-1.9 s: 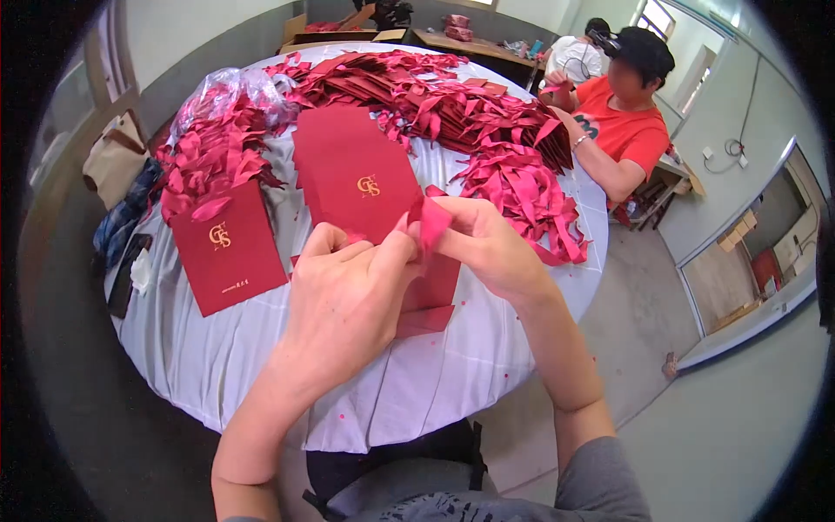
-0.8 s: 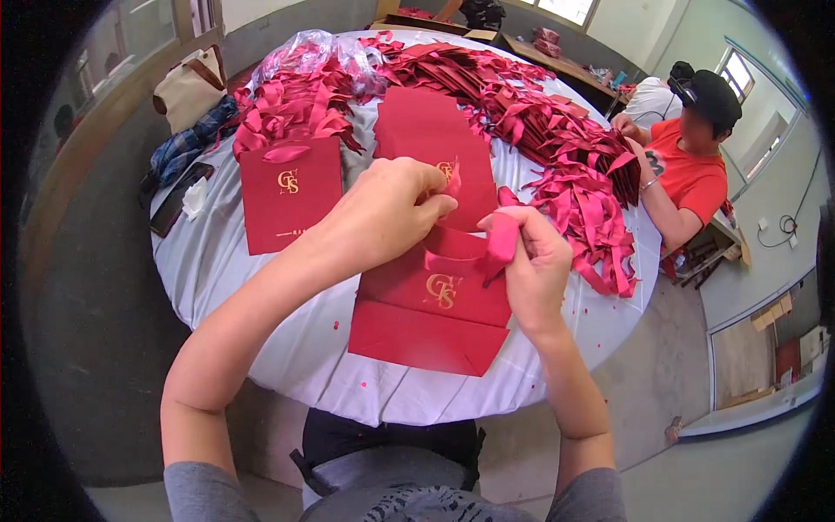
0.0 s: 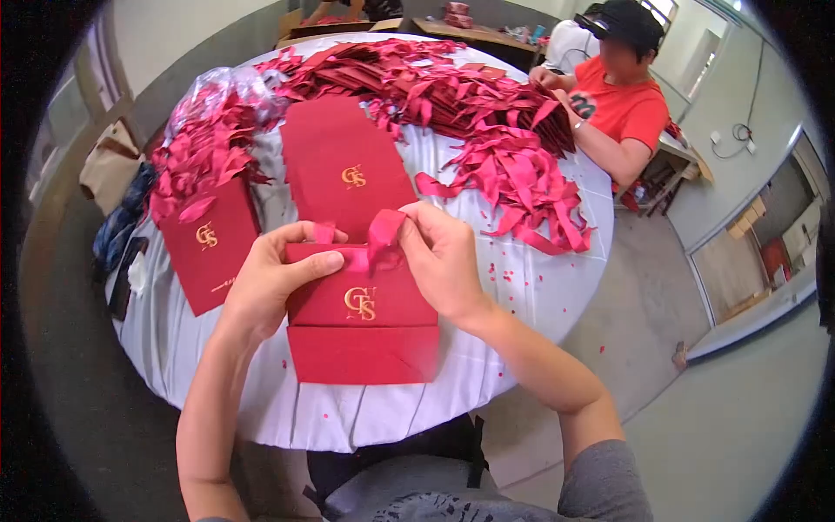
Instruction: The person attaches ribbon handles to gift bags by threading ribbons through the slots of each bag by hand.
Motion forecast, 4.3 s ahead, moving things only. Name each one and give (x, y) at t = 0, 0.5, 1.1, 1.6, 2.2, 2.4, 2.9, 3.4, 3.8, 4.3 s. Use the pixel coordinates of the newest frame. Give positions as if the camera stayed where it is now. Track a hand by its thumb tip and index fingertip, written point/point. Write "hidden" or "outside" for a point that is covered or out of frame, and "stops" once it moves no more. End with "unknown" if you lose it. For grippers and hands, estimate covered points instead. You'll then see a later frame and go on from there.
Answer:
red paper gift bag with gold logo: (363, 311) (351, 307) (343, 297) (361, 305) (419, 262) (358, 173) (352, 298) (345, 275) (336, 273) (356, 252)
pink satin ribbon handle: (370, 253) (334, 253) (315, 246) (341, 247) (390, 200) (365, 204) (315, 213) (321, 202) (310, 208) (363, 209)
left hand: (341, 258)/(342, 239) (307, 255)/(308, 239) (289, 243)/(293, 227) (310, 249)/(310, 230) (340, 268)/(316, 205) (329, 345)/(330, 233) (315, 255)/(323, 237) (287, 257)/(278, 225) (281, 265)/(280, 251) (268, 244)/(270, 229)
right hand: (399, 217)/(396, 225) (541, 148)/(538, 140) (406, 198)/(407, 236) (372, 224)/(366, 239) (424, 169)/(431, 181) (304, 200)/(340, 190) (376, 235)/(377, 217) (364, 252)/(365, 236) (356, 264)/(370, 258) (497, 186)/(492, 168)

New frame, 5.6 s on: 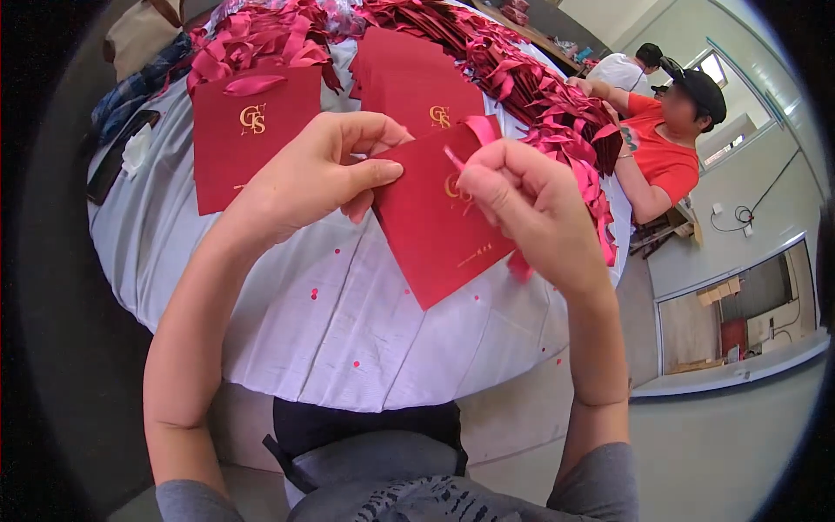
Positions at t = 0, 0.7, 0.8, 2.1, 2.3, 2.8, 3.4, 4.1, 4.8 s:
red paper gift bag with gold logo: (444, 215) (436, 223) (436, 222) (451, 202) (448, 205) (455, 204) (465, 186) (474, 219) (475, 212)
pink satin ribbon handle: (480, 130) (516, 143) (520, 142) (532, 152) (525, 143) (528, 145) (523, 145) (465, 137) (439, 135)
pink satin ribbon: (502, 228) (492, 220) (496, 219) (490, 229) (489, 219) (489, 217) (481, 214) (468, 286) (489, 252)
left hand: (405, 169)/(410, 156) (417, 185)/(433, 158) (417, 188)/(434, 160) (419, 199)/(444, 169) (413, 195)/(443, 164) (417, 190)/(436, 162) (423, 205)/(446, 170) (423, 199)/(449, 160) (441, 199)/(446, 181)
right hand: (469, 170)/(466, 185) (448, 200)/(457, 215) (449, 201)/(457, 216) (456, 200)/(462, 210) (450, 201)/(462, 201) (447, 191)/(453, 202) (449, 189)/(461, 192) (472, 161)/(480, 164) (451, 120)/(450, 132)

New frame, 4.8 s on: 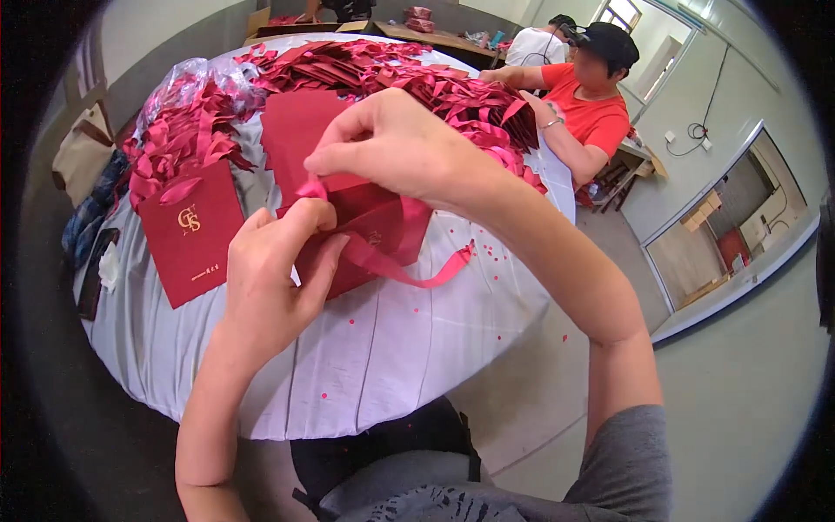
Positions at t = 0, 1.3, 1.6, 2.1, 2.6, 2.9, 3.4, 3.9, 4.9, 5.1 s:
red paper gift bag with gold logo: (365, 241) (367, 225) (356, 243) (383, 230) (371, 237) (384, 232) (372, 235) (375, 239) (400, 216) (411, 228)
pink satin ribbon handle: (313, 191) (411, 192) (391, 195) (321, 182) (400, 159) (406, 155) (391, 150) (384, 141) (402, 151) (408, 157)
pink satin ribbon: (391, 270) (357, 254) (350, 268) (381, 185) (404, 248) (427, 249) (442, 213) (370, 252) (418, 287) (425, 275)
left hand: (336, 240)/(329, 226) (337, 229)/(342, 205) (309, 240)/(319, 218) (331, 229)/(340, 213) (333, 204)/(324, 194) (368, 200)/(377, 171) (359, 193)/(364, 174) (370, 187)/(378, 170) (393, 212)/(408, 185) (394, 220)/(413, 189)
right hand: (320, 173)/(328, 181) (366, 279)/(377, 261) (374, 300)/(384, 284) (394, 167)/(407, 151) (472, 282)/(480, 273) (490, 281)/(488, 267) (560, 208)/(549, 193) (419, 195)/(417, 189) (421, 200)/(434, 206) (422, 195)/(430, 201)

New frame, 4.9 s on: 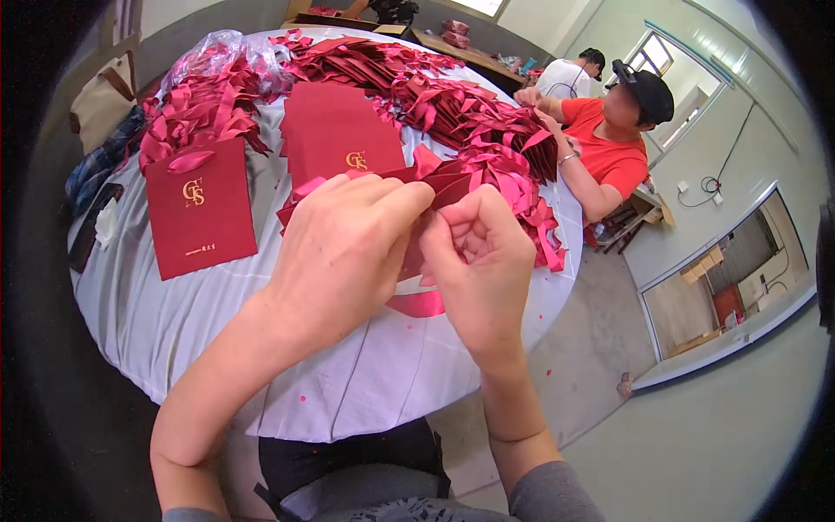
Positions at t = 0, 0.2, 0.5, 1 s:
red paper gift bag with gold logo: (411, 228) (420, 243) (411, 245) (409, 255)
pink satin ribbon: (417, 304) (426, 294) (418, 281) (417, 305)
left hand: (405, 223)/(425, 197) (404, 231)/(429, 203) (401, 223)/(424, 196) (396, 234)/(409, 203)
right hand: (434, 216)/(447, 224) (437, 211)/(444, 218) (433, 207)/(441, 202) (446, 210)/(456, 205)

